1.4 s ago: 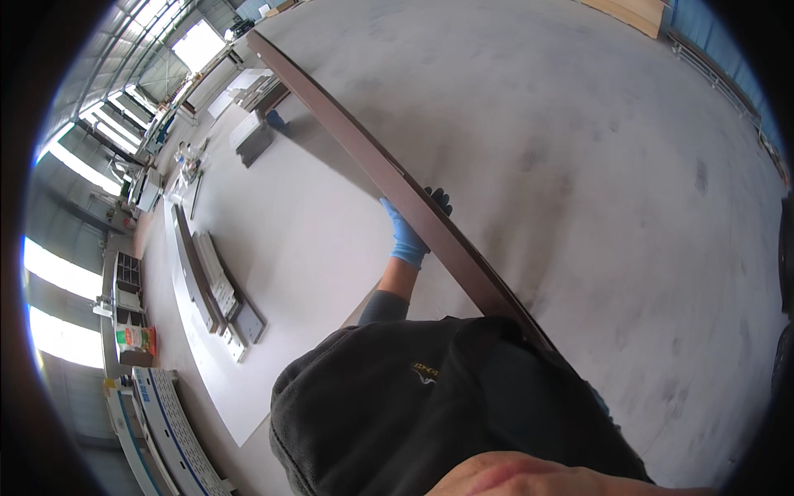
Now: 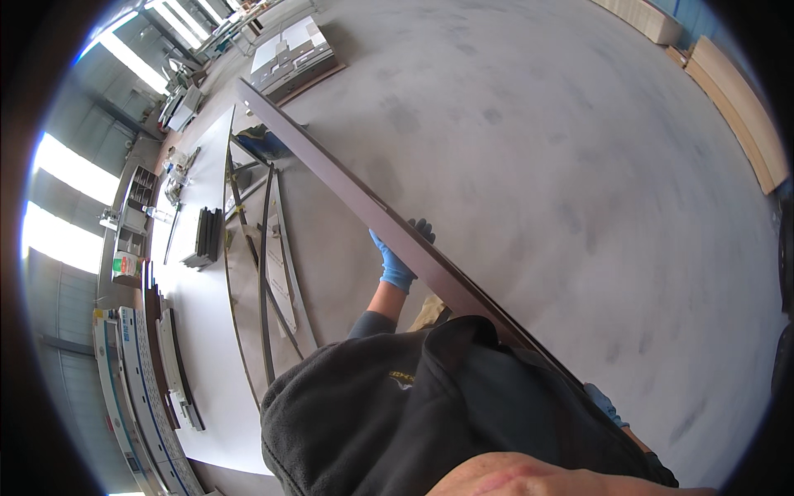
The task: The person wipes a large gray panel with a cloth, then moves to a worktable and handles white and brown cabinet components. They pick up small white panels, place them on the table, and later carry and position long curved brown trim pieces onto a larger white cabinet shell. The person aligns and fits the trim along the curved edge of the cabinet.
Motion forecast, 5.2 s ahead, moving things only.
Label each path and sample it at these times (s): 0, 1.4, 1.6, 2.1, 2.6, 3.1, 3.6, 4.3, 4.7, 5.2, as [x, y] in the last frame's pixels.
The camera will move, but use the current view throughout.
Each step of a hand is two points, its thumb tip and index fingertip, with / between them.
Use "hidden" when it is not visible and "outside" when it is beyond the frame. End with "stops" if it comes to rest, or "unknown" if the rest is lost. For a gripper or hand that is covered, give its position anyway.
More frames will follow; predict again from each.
bundle of long brown trim strips: [403, 242] [379, 32] [374, 22] [373, 6] outside outside outside outside [319, 4] [306, 14]
left hand: [369, 226]/[411, 221] [364, 40]/[381, 37] [358, 30]/[373, 27] [356, 14]/[366, 12] [349, 10]/[357, 8] [348, 3]/[353, 2] [339, 4]/[342, 5] [329, 6]/[329, 6] [321, 13]/[319, 15] [311, 21]/[308, 22]
right hand: [569, 413]/[583, 390] [496, 34]/[496, 33] [479, 18]/[476, 17] outside outside outside outside outside outside outside/[314, 2]

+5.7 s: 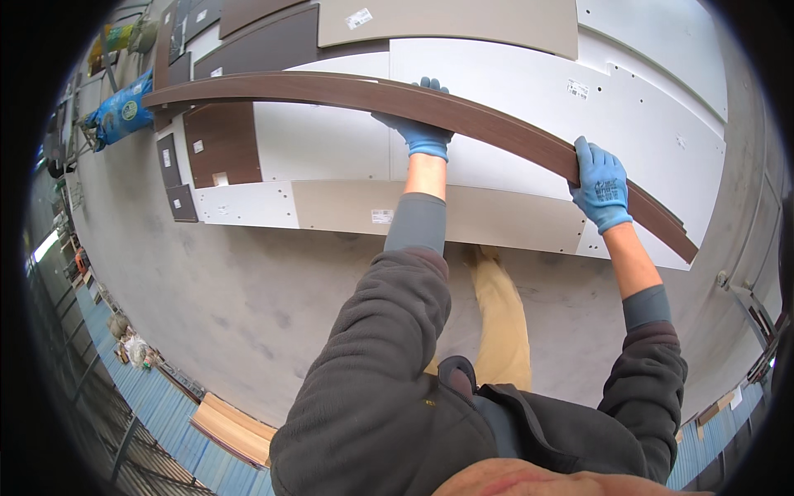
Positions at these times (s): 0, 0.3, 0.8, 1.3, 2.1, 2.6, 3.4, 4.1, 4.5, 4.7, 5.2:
bundle of long brown trim strips: [419, 104] [423, 96] [414, 90] [410, 62] [360, 140] stops
long gray trim strip: hidden hidden hidden [405, 108] [347, 131] [361, 215] [381, 209] [353, 210] [354, 208] [354, 209] [365, 214]
left hand: [367, 110]/[413, 84] [378, 102]/[419, 85] [383, 102]/[417, 94] [407, 107]/[421, 104] [394, 128]/[404, 117] [406, 213]/[417, 201] [323, 238]/[304, 226] [319, 223]/[306, 200] [319, 221]/[308, 203] stops
right hand: [576, 177]/[579, 136] [567, 159]/[568, 125] [573, 152]/[571, 116] [571, 112]/[569, 78] [539, 169]/[539, 128] [521, 241]/[528, 202] [511, 244]/[515, 216] [511, 234]/[511, 215] stops

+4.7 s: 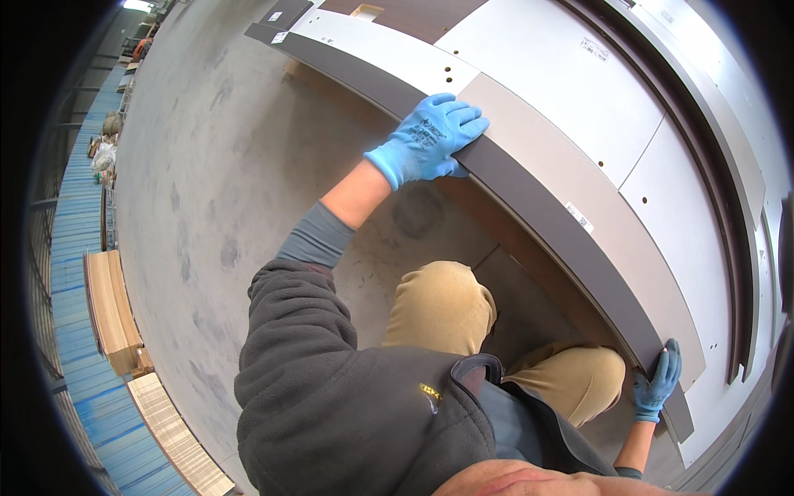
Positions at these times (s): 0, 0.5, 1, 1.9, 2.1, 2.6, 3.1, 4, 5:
left hand: [459, 163]/[486, 124] [455, 161]/[482, 123] [439, 151]/[470, 115] [445, 158]/[475, 120] [459, 171]/[472, 112] [383, 69]/[343, 76] [387, 74]/[346, 77] [379, 77]/[341, 80] [483, 259]/[513, 235]
right hand: [640, 367]/[666, 347] [646, 363]/[666, 346] [634, 366]/[664, 346] [633, 366]/[661, 345] [639, 365]/[665, 346] [642, 367]/[669, 346] [643, 367]/[669, 347] [643, 366]/[669, 348] [633, 347]/[656, 326]

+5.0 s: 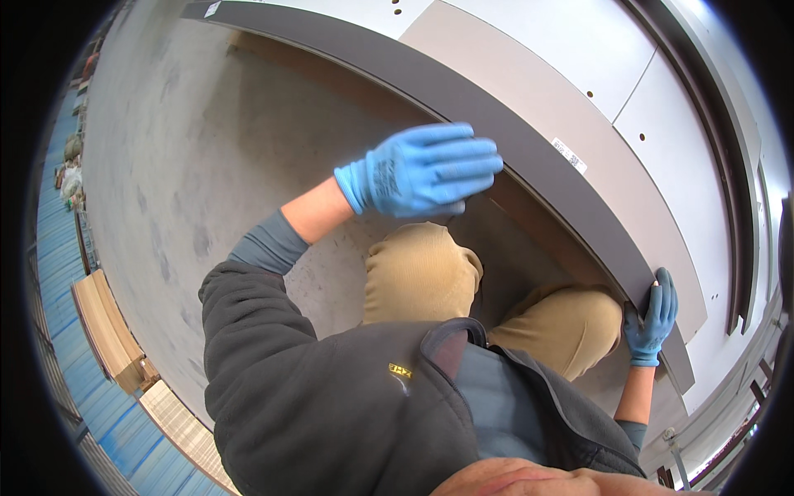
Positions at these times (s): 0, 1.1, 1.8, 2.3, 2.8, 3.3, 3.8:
long gray trim strip: [509, 136] [523, 149] [501, 151] [487, 154] [469, 147] stops
left hand: [460, 212]/[493, 182] [439, 109]/[478, 76] [433, 102]/[469, 68] [418, 94]/[461, 65] [431, 248]/[409, 161] [379, 281]/[381, 258] [250, 217]/[262, 228]
right hand: [634, 298]/[659, 276] [634, 299]/[658, 276] [633, 302]/[656, 278] [651, 336]/[680, 322] [573, 336]/[613, 291] [561, 340]/[563, 308] [545, 302]/[580, 267]

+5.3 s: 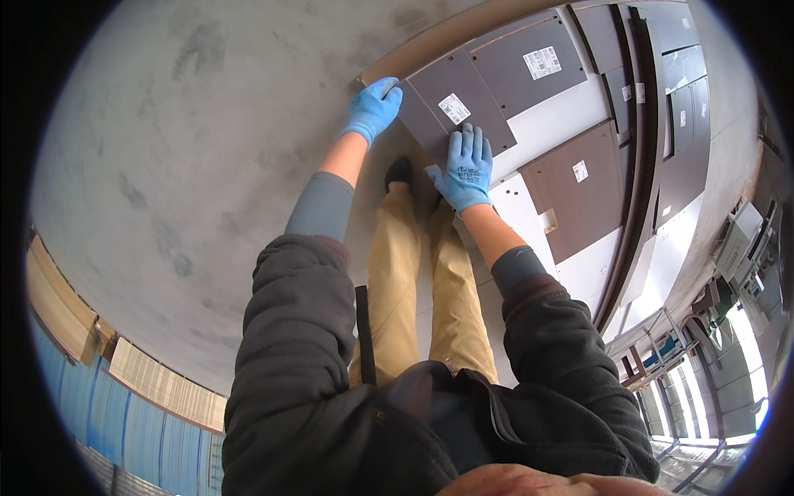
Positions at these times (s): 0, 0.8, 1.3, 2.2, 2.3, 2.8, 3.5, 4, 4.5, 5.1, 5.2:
long gray trim strip: [478, 211] [478, 216] [480, 218] [498, 239] [504, 255] [495, 258] stops
long brown wood-grain strip: hidden hidden hidden hidden hidden hidden [645, 197] [643, 200] [605, 219] [584, 207] [587, 198]
left hand: [399, 88]/[395, 80] [398, 91]/[395, 81] [400, 93]/[395, 81] [407, 120]/[406, 133] [403, 118]/[403, 130] [381, 114]/[383, 116] [398, 144]/[366, 133] [479, 143]/[470, 113] [580, 160]/[617, 150] [562, 154]/[566, 148] [568, 151]/[574, 143]
right hand: [432, 168]/[457, 133] [436, 165]/[458, 133] [436, 165]/[458, 133] [433, 168]/[454, 135] [432, 168]/[453, 136] [438, 159]/[449, 135] [629, 197]/[648, 196] [635, 202]/[646, 200] [597, 206]/[603, 206] [575, 205]/[580, 203] [577, 204]/[584, 200]

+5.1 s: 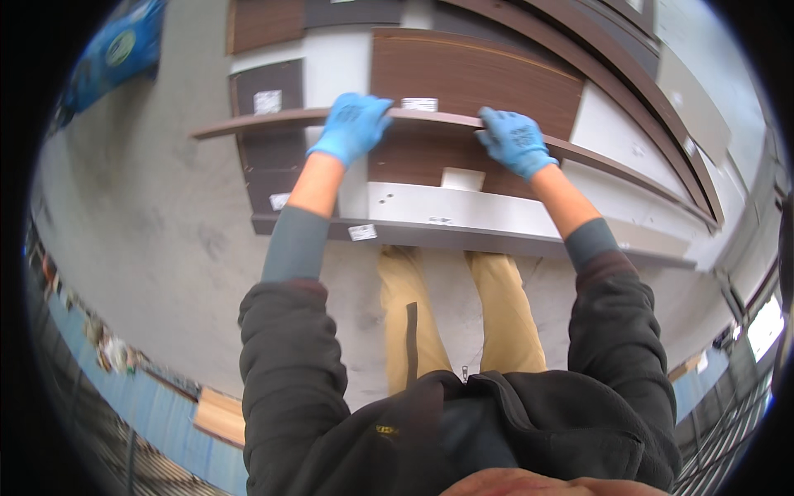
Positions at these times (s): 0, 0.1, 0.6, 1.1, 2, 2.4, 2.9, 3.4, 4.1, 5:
long brown wood-grain strip: [484, 125] [469, 115] [479, 117] [509, 137] [478, 163] [457, 167] [458, 181] [453, 196] [455, 208] [523, 214]
left hand: [385, 118]/[386, 105] [385, 109]/[385, 94] [344, 112]/[351, 79] [333, 121]/[345, 97] [335, 153]/[342, 140] [340, 159]/[341, 140] [238, 176]/[219, 179] [240, 192]/[235, 184] [252, 205]/[251, 194] [404, 250]/[417, 207]
right hand: [481, 130]/[486, 120] [482, 126]/[486, 113] [510, 138]/[516, 108] [513, 149]/[520, 123] [504, 181]/[507, 153] [505, 183]/[507, 156] [521, 195]/[523, 169] [530, 209]/[533, 184] [537, 222]/[543, 196] [542, 246]/[567, 210]

